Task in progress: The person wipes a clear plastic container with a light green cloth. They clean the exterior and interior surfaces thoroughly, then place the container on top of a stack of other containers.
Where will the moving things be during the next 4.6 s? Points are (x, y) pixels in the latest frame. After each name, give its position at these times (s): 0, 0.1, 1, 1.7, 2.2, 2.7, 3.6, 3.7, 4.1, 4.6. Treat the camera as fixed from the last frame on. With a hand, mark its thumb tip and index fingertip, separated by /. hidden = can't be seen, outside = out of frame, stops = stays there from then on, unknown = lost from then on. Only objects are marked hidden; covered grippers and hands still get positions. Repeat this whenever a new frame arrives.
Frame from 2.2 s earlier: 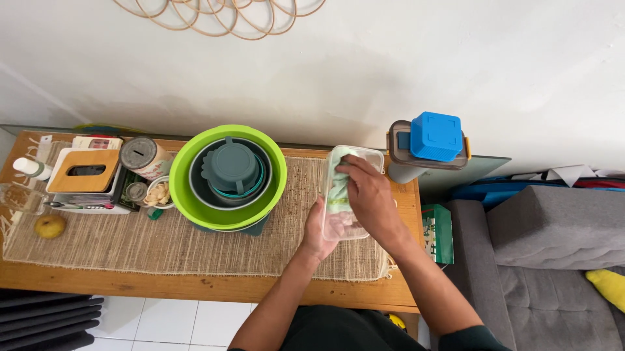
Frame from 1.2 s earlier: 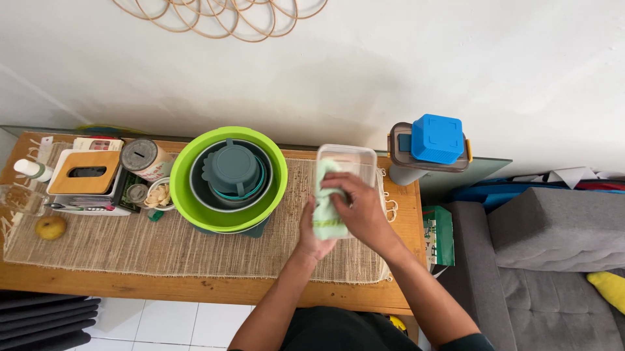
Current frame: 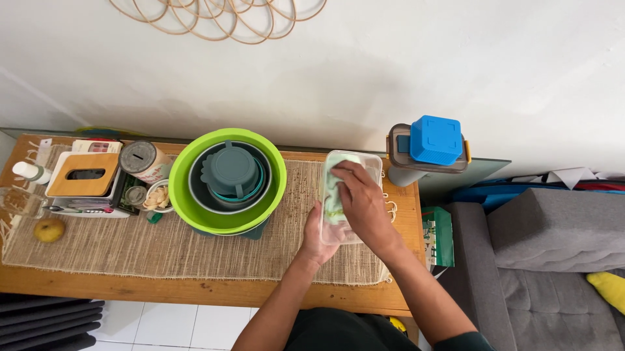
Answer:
clear plastic container: (352, 197) (348, 197) (352, 193) (345, 189) (353, 198) (349, 196) (348, 197) (347, 198) (338, 193) (343, 195)
light green cloth: (337, 189) (349, 186) (340, 181) (327, 211) (353, 197) (332, 202) (332, 192) (340, 190) (325, 221) (343, 196)
left hand: (314, 198)/(347, 199) (315, 199)/(344, 186) (314, 198)/(346, 192) (310, 194)/(343, 190) (320, 199)/(351, 190) (310, 202)/(338, 205) (311, 200)/(341, 194) (311, 200)/(343, 191) (304, 201)/(332, 191) (307, 197)/(341, 188)
right hand: (341, 182)/(331, 172) (351, 181)/(343, 172) (343, 174)/(330, 166) (330, 213)/(314, 205) (359, 188)/(356, 179) (335, 200)/(320, 189) (338, 196)/(321, 182) (343, 191)/(333, 176) (327, 218)/(323, 218) (352, 191)/(351, 190)

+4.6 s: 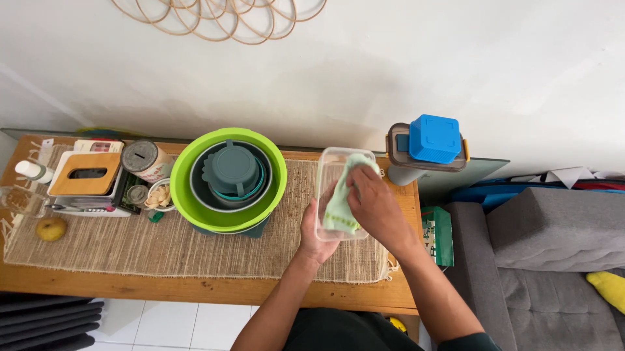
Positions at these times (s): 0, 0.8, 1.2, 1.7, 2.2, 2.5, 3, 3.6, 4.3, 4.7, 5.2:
clear plastic container: (345, 194) (342, 191) (347, 193) (337, 187) (342, 193) (336, 189) (345, 192) (349, 196) (360, 195) (360, 180) (370, 161)
light green cloth: (345, 195) (340, 200) (332, 186) (322, 220) (343, 190) (324, 223) (347, 193) (346, 191) (346, 186) (365, 198) (389, 239)
left hand: (308, 196)/(343, 187) (309, 198)/(337, 185) (311, 200)/(341, 191) (304, 192)/(330, 181) (308, 197)/(335, 181) (302, 197)/(327, 196) (311, 197)/(336, 180) (312, 198)/(343, 185) (324, 199)/(351, 188) (326, 187)/(351, 174) (341, 173)/(366, 158)
right hand: (354, 189)/(352, 188) (354, 200)/(343, 196) (340, 187)/(325, 186) (328, 217)/(313, 218) (346, 200)/(344, 176) (322, 224)/(316, 220) (353, 187)/(349, 183) (350, 180)/(343, 171) (349, 177)/(336, 167) (370, 197)/(359, 200) (389, 211)/(378, 210)

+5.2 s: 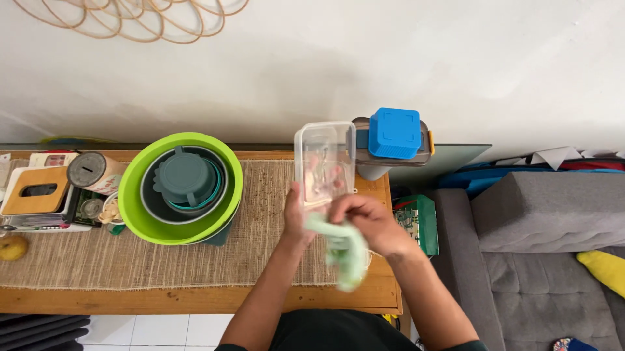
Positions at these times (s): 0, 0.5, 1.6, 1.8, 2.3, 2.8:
clear plastic container: (325, 166) (368, 176) (396, 126) (396, 125) (394, 130) (392, 131)
light green cloth: (343, 249) (417, 230) (425, 191) stops
left hand: (294, 181)/(323, 163) (361, 214)/(348, 162) (383, 148)/(358, 110) (383, 146)/(360, 109) (380, 149)/(360, 112) (380, 151)/(359, 113)
right hand: (344, 218)/(331, 219) (413, 168)/(399, 175) (446, 139)/(431, 132) (444, 137)/(430, 130) (441, 137)/(429, 131) (437, 141)/(432, 134)

